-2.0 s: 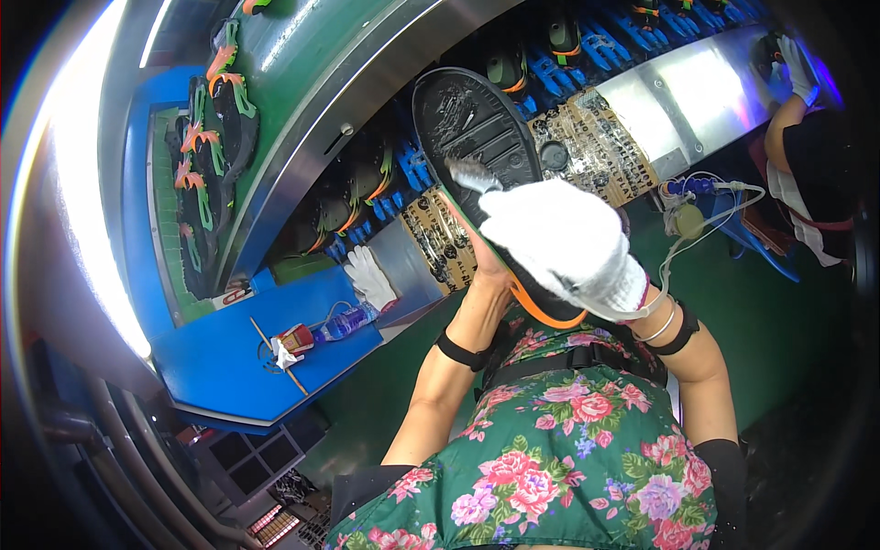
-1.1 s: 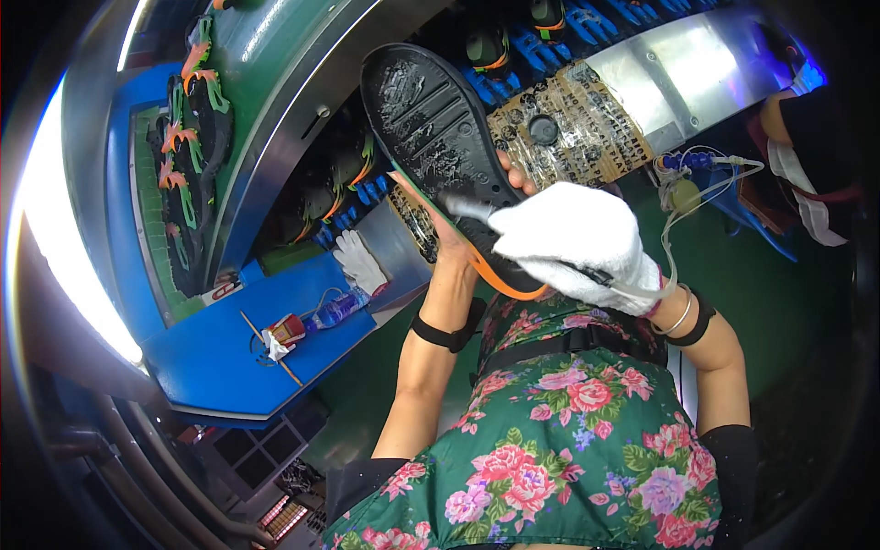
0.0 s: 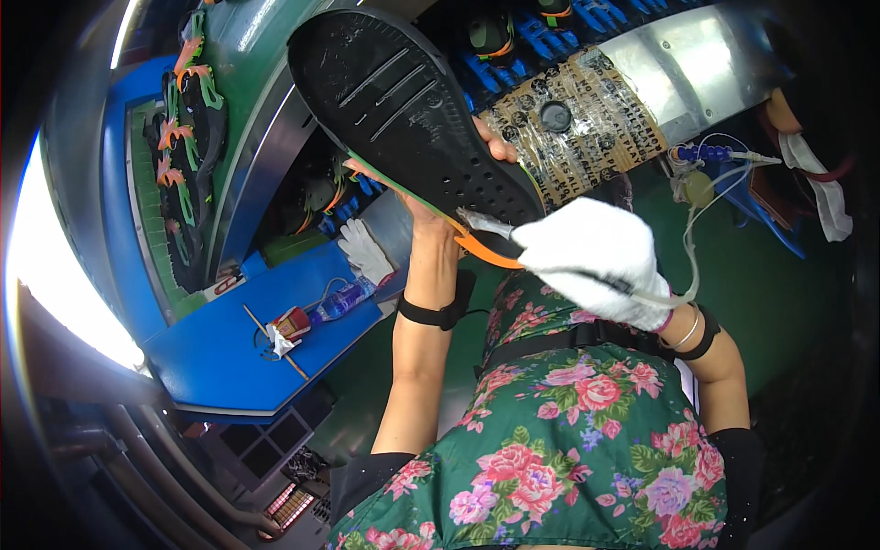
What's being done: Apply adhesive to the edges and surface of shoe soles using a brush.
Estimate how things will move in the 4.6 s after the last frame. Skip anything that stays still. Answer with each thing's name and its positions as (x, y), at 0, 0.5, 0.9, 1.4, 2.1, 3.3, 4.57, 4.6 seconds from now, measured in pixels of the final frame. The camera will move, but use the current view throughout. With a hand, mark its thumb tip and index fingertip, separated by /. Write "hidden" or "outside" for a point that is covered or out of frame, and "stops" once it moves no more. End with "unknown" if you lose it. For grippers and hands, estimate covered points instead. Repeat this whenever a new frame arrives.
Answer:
adhesive brush with feed tube: (495, 227) (503, 231) (498, 237) (496, 235) (533, 214) (528, 270) (514, 77) (515, 66)
black sole with orange-green trim: (413, 137) (396, 129) (399, 124) (422, 111) (433, 102) (535, 151) stops
left hand: (345, 174)/(469, 128) (401, 148)/(465, 126) (328, 182)/(460, 110) (347, 162)/(477, 104) (377, 119)/(496, 101) (468, 108)/(553, 122) (479, 169)/(550, 131) (482, 169)/(552, 130)
right hand: (545, 266)/(531, 254) (549, 266)/(539, 252) (543, 280)/(524, 271) (547, 272)/(537, 256) (573, 254)/(563, 243) (572, 276)/(568, 269) (579, 165)/(538, 129) (580, 159)/(538, 120)

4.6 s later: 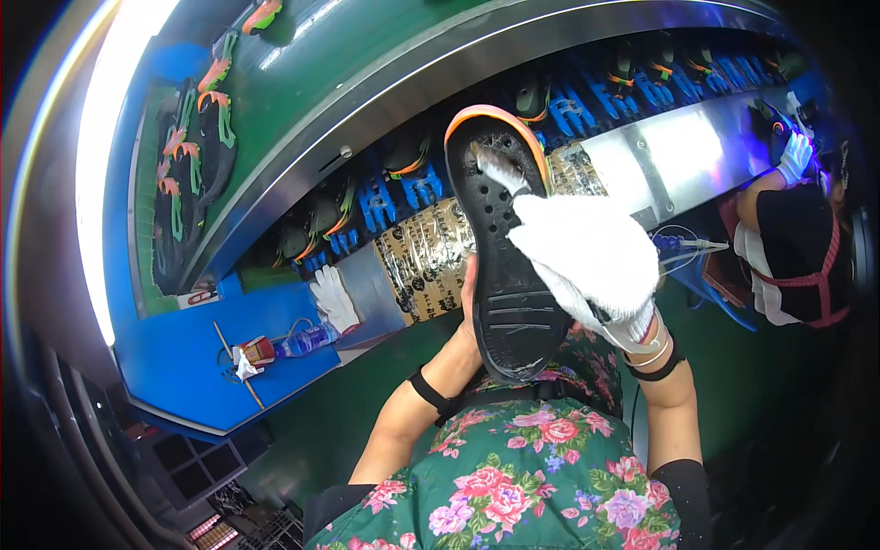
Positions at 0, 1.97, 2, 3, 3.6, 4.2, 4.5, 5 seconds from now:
adhesive brush with feed tube: (513, 183) (490, 254) (482, 264) (482, 316) (490, 321) (505, 294) (537, 181) (561, 240)
black sole with orange-green trim: (506, 243) (470, 197) (472, 198) (457, 192) (521, 210) (515, 194) (515, 236) (292, 130)
left hand: (465, 251)/(526, 223) (420, 210)/(517, 174) (420, 210)/(517, 174) (397, 208)/(507, 177) (443, 196)/(531, 201) (460, 195)/(531, 198) (471, 242)/(533, 238) (221, 181)/(313, 90)
right hand: (546, 257)/(521, 228) (507, 306)/(496, 297) (507, 313)/(496, 305) (515, 348)/(505, 342) (532, 361)/(516, 356) (541, 314)/(534, 303) (559, 242)/(535, 223) (596, 252)/(590, 231)

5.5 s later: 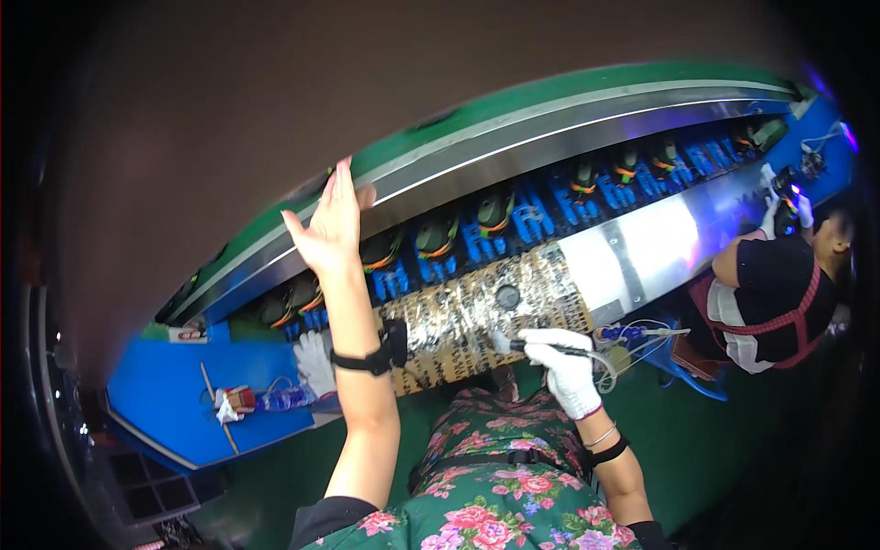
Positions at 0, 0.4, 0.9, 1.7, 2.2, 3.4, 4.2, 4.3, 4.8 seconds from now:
adhesive brush with feed tube: (512, 344) (507, 341) (543, 317) (478, 341) (456, 329) (486, 325) (473, 352) (475, 348) (478, 367)
black sole with orange-green trim: (299, 190) (294, 169) stops
black sole with orange-green trim: (419, 99) (417, 89) (407, 335) (474, 379) (483, 355) (483, 342) (486, 327) (482, 324) (482, 315)
left hand: (280, 204)/(338, 165) (399, 134)/(388, 120) (302, 257)/(319, 244) (407, 345)/(494, 344) (427, 337)/(495, 320) (423, 317)/(480, 298) (412, 295)/(507, 302) (401, 294)/(501, 299) (388, 290)/(497, 283)
right hand: (533, 350)/(529, 335) (528, 348)/(524, 332) (572, 336)/(566, 316) (504, 359)/(501, 342) (485, 378)/(475, 354) (506, 374)/(502, 358) (496, 393)/(488, 379) (504, 390)/(498, 380) (498, 405)/(490, 396)

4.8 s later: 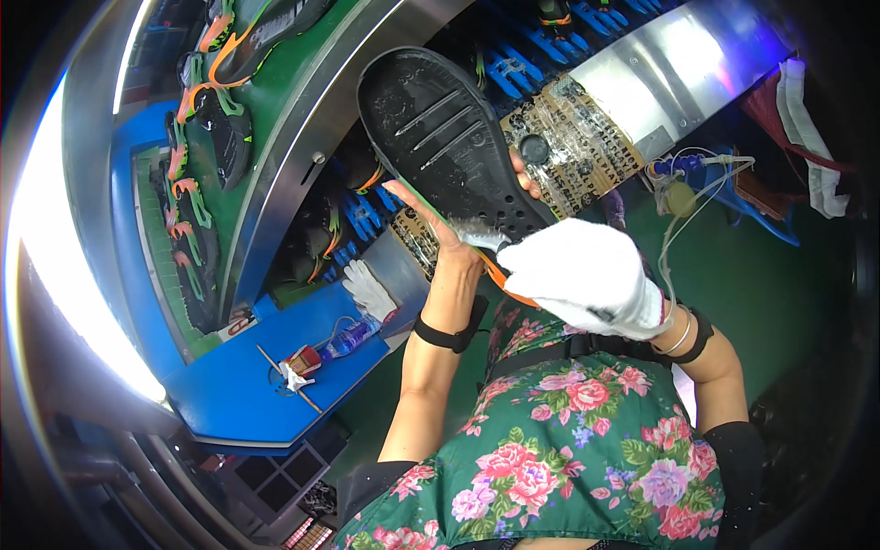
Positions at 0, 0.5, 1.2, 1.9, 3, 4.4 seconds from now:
adhesive brush with feed tube: (494, 242) (504, 248) (519, 251) (528, 238) (523, 248) (523, 251)
black sole with orange-green trim: (457, 172) (447, 166) (429, 153) (438, 147) (478, 150) (531, 155)
left hand: (370, 194)/(488, 134) (352, 194)/(482, 134) (337, 200)/(458, 109) (342, 191)/(474, 113) (368, 155)/(511, 105) (421, 114)/(537, 102)
right hand: (537, 285)/(519, 277) (549, 287)/(540, 280) (563, 278)/(559, 269) (572, 265)/(573, 257) (572, 281)/(564, 272) (567, 288)/(546, 281)

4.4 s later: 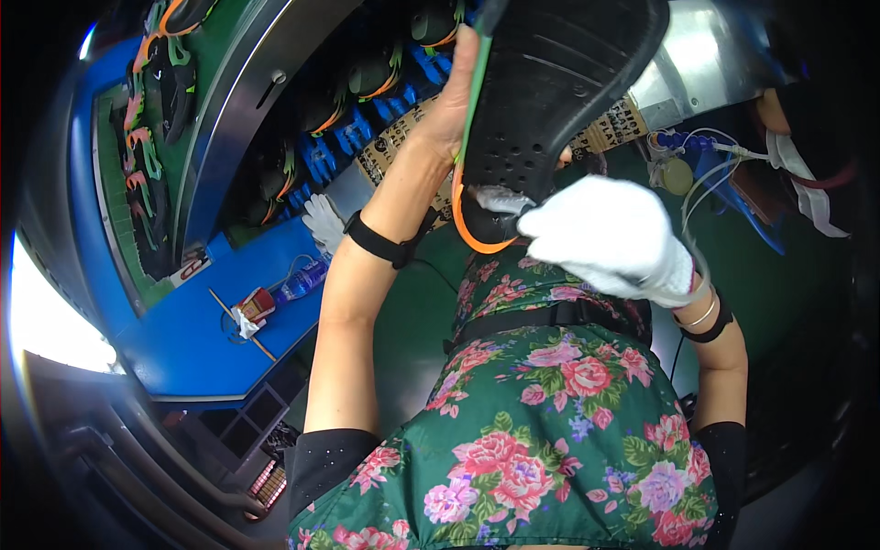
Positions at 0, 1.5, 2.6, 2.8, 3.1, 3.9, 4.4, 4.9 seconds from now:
adhesive brush with feed tube: (514, 205) (568, 116) (545, 58) (491, 139) (493, 148) (524, 149) (515, 202) (515, 171)
black sole with orange-green trim: (539, 96) (526, 104) (512, 88) (491, 65) (479, 42) (486, 37) (533, 50) (551, 30)
left hand: (410, 30)/(557, 40) (438, 156)/(524, 112) (455, 116)/(529, 94) (434, 93)/(558, 72) (418, 77)/(551, 34) (391, 65)/(541, 25) (396, 49)/(550, 40) (433, 37)/(523, 38)
right hand: (558, 255)/(537, 244) (609, 183)/(604, 155) (594, 140)/(588, 120) (560, 193)/(546, 180) (550, 212)/(540, 193) (574, 213)/(561, 199) (553, 262)/(529, 255) (570, 228)/(550, 213)

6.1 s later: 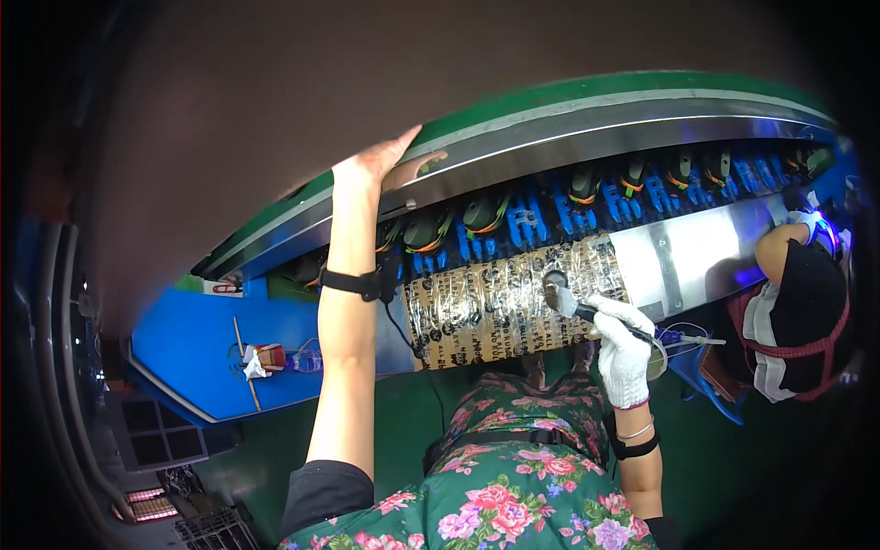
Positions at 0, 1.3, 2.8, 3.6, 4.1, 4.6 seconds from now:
adhesive brush with feed tube: (575, 308) (568, 321) (551, 308) (514, 315) (539, 296) (499, 320)
black sole with orange-green trim: hidden (439, 73) (481, 343) (516, 341) (528, 339) (518, 301)
left hand: (320, 106)/(374, 88) (463, 95)/(456, 78) (443, 229)/(473, 251) (458, 316)/(526, 308) (471, 317)/(540, 306) (470, 307)/(532, 303)
right hand: (602, 322)/(602, 303) (586, 332)/(587, 316) (578, 332)/(581, 305) (536, 353)/(532, 342) (541, 347)/(536, 338) (505, 369)/(496, 348)

